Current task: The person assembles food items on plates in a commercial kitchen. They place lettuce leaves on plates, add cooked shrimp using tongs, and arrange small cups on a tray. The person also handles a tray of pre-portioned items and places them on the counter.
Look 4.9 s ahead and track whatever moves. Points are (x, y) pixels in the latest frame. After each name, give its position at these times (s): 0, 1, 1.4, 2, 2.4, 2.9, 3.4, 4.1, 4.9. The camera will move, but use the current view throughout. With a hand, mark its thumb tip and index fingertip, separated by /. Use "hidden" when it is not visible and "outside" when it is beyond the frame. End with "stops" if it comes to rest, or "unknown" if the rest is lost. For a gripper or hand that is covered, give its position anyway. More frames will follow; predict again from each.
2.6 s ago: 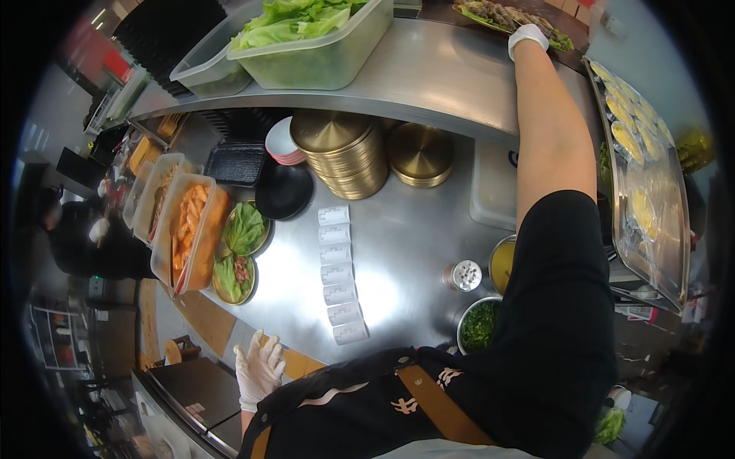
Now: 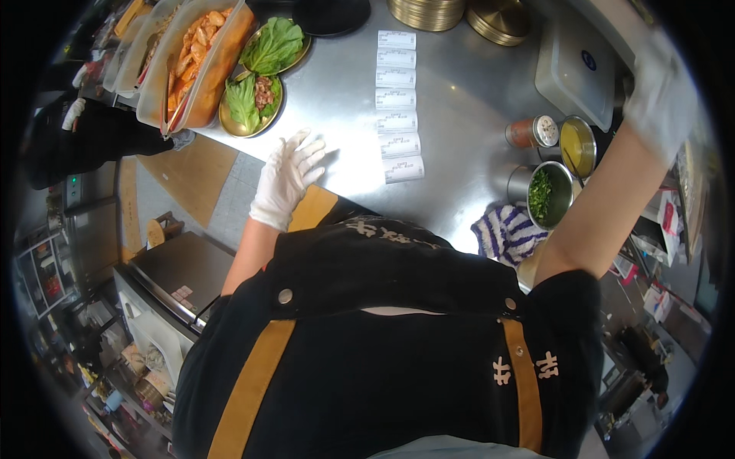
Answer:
purple and white striped towel: (508, 233) (525, 228) (472, 250) (497, 248) (484, 218) (495, 215) stops
round gold plate: (500, 14) (500, 14) (500, 14) (500, 14) (500, 14) (500, 14) (500, 14) (505, 20) (489, 45)
left hand: (278, 135)/(308, 132) (337, 175)/(361, 176) (490, 273)/(499, 261) (484, 281)/(498, 267) (344, 203)/(354, 183) (328, 143)/(338, 127) (335, 146)/(343, 132) (293, 149)/(297, 139) (297, 137)/(307, 123)

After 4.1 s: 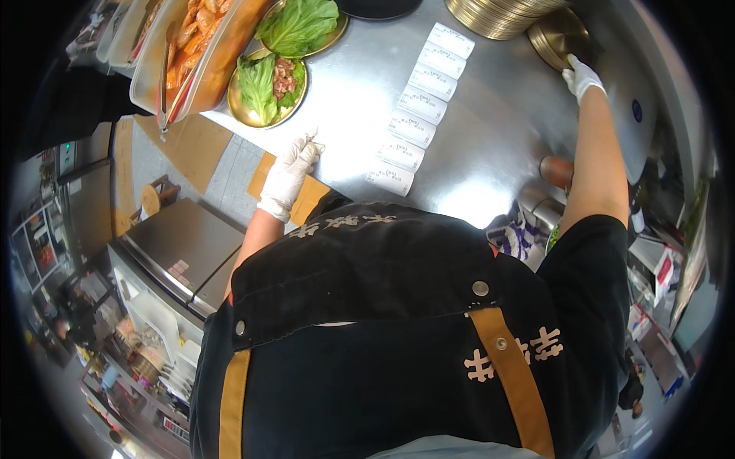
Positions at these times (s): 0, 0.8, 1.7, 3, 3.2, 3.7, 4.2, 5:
round gold plate: (559, 37) (556, 85) (448, 196) (501, 201) (502, 204) (548, 236) (449, 242) (487, 188)
small foil cup with red garnish: hidden hidden hidden hidden hidden hidden (464, 193) (484, 145)
small foil cup with red garnish: hidden hidden hidden hidden hidden hidden (462, 218) (499, 167)
left hand: (315, 147)/(318, 133) (322, 139)/(334, 121) (419, 167)/(440, 159) (466, 180)/(470, 170) (466, 182)/(469, 171) (517, 195)/(523, 182) (421, 198)/(443, 187) (466, 177)/(468, 160)
right hand: (571, 53)/(566, 61) (596, 117)/(594, 98) (657, 310)/(664, 293) (709, 174)/(709, 183) (709, 177)/(706, 183) unknown

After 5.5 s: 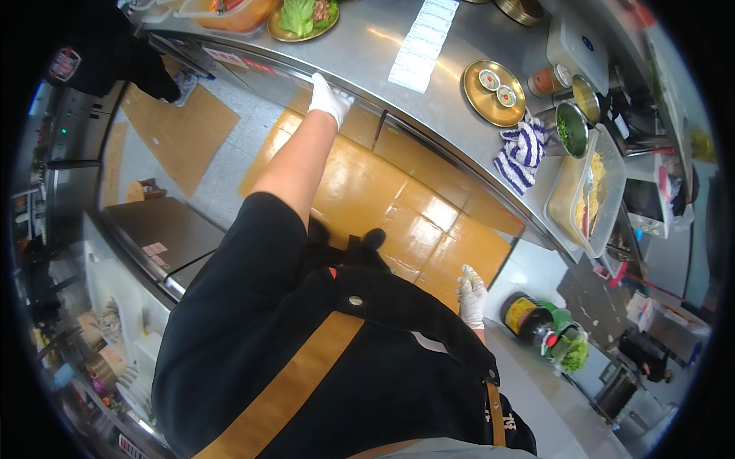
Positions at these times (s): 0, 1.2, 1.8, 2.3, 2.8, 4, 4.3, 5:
stainless steel fridge door: (270, 92) hidden hidden (203, 156) (205, 136) (206, 155) (233, 79) hidden
large metal tray of foil cups: hidden hidden hidden hidden hidden (283, 192) (277, 209) (304, 161)
clear plastic wrap sheet: hidden hidden hidden hidden hidden (283, 192) (277, 209) (304, 161)
right hand: (464, 279)/(463, 267) (283, 109)/(282, 107) (317, 77)/(320, 77) (375, 21)/(377, 19) (393, 71)/(395, 67) (349, 213)/(336, 191) (358, 225)/(335, 203) (369, 225)/(325, 190)

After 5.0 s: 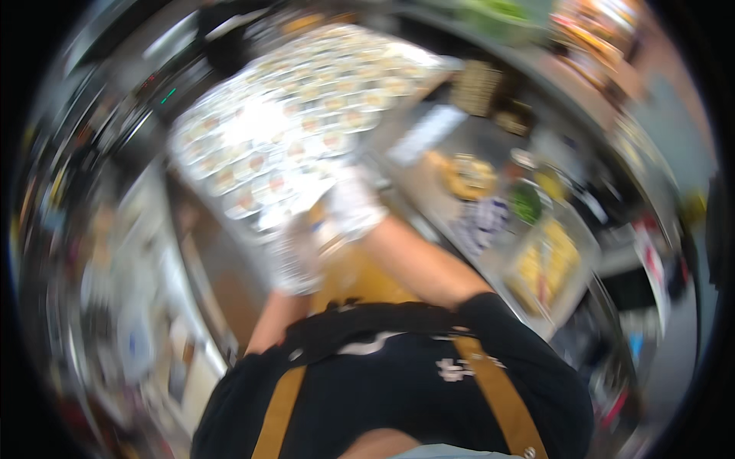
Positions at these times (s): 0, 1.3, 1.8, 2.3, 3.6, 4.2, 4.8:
large metal tray of foil cups: (304, 120) (662, 171) (659, 171) (656, 176) (659, 176) (645, 172) (645, 172)
clear plastic wrap sheet: (304, 120) (665, 168) (661, 169) (658, 175) (676, 184) (643, 181) (646, 163)
left hand: (282, 218)/(290, 191) (635, 126)/(637, 137) (628, 118)/(626, 112) (621, 143)/(625, 136) (630, 169)/(645, 177) (640, 141)/(635, 142) (432, 171)/(431, 169)
right hand: (319, 162)/(309, 146) (679, 210)/(679, 201) (664, 179)/(665, 176) (689, 253)/(685, 249) (691, 205)/(686, 198) (676, 230)/(677, 232) (674, 239)/(671, 239)

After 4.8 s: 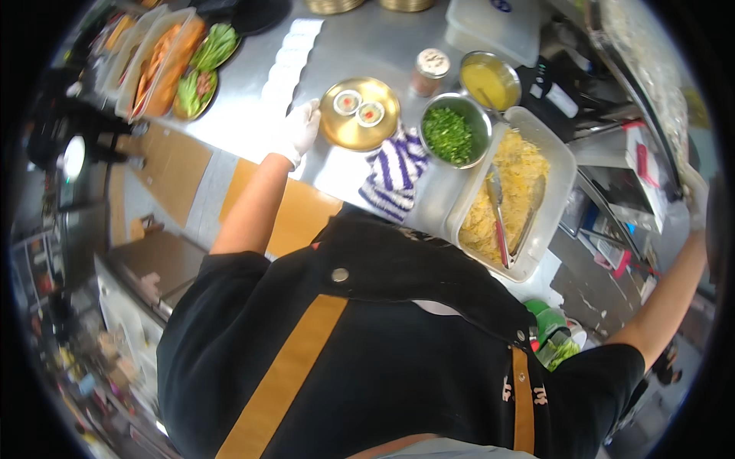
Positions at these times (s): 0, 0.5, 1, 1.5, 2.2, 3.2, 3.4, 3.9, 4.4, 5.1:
round gold plate: (359, 114) (364, 118) (374, 91) (364, 106) (342, 99) (234, 93) (206, 112) (224, 104) (229, 88) (220, 82)
small foil cup with red garnish: (348, 103) (352, 105) (352, 84) (343, 95) (315, 90) (207, 89) (184, 110) (200, 103) (204, 87) (192, 81)
small foil cup with red garnish: (370, 114) (374, 117) (384, 80) (378, 91) (354, 85) (229, 68) (201, 89) (219, 79) (224, 63) (211, 56)
small foil cup with red garnish: hidden hidden (378, 124) (356, 123) (331, 117) (227, 112) (204, 132) (221, 125) (228, 109) (217, 104)
small foil cup with red garnish: hidden hidden hidden hidden (561, 87) (259, 88) (229, 105) (247, 96) (254, 80) (245, 70)
left hand: (315, 111)/(316, 103) (335, 95)/(340, 97) (330, 92)/(342, 89) (318, 112)/(334, 97) (285, 96)/(304, 81) (208, 101)/(223, 86) (186, 115)/(198, 100) (191, 111)/(211, 99) (195, 95)/(218, 82) (186, 93)/(204, 80)
right hand: (680, 163)/(674, 157) (693, 171)/(689, 167) (385, 127)/(382, 121) (668, 143)/(669, 140) (587, 134)/(581, 116) (477, 116)/(475, 112) (475, 140)/(478, 133) (459, 132)/(458, 132) (458, 134)/(462, 129) (472, 145)/(478, 124)

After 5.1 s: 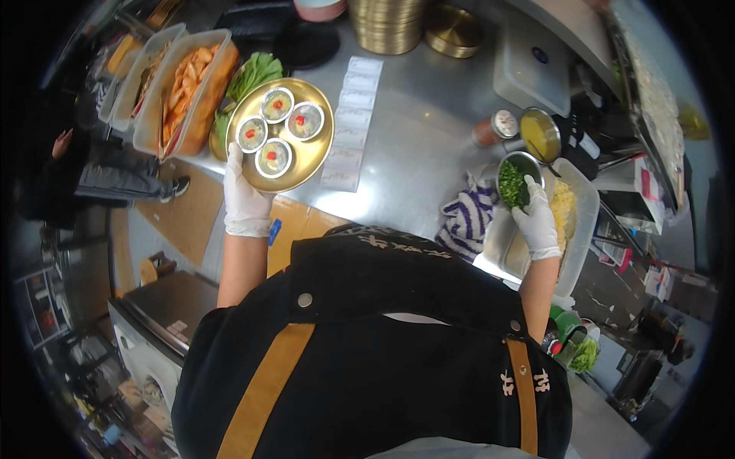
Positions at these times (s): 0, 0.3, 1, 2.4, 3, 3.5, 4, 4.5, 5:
round gold plate: (280, 134) (272, 142) (280, 137) (287, 135) (293, 130) (301, 128) (306, 129) (309, 130) (313, 132)
small foil cup with red garnish: (252, 133) (246, 143) (255, 138) (260, 136) (269, 129) (276, 125) (278, 126) (281, 127) (287, 128)
small foil cup with red garnish: (277, 104) (269, 114) (278, 111) (285, 108) (293, 104) (302, 100) (306, 100) (310, 103) (316, 104)
small foil cup with red garnish: (273, 158) (268, 164) (275, 160) (280, 158) (286, 153) (293, 149) (297, 152) (299, 153) (304, 154)
small foil cup with red garnish: (304, 120) (296, 128) (304, 125) (310, 124) (317, 120) (327, 119) (329, 122) (334, 123) (339, 124)
left hand: (235, 144)/(252, 128) (235, 153)/(245, 137) (235, 145)/(258, 129) (241, 142)/(265, 126) (248, 135)/(274, 120) (255, 130)/(280, 115) (257, 129)/(284, 115) (260, 131)/(286, 117) (266, 131)/(293, 120)
right hand: (524, 197)/(528, 177) (523, 204)/(525, 186) (625, 96)/(660, 57) unknown

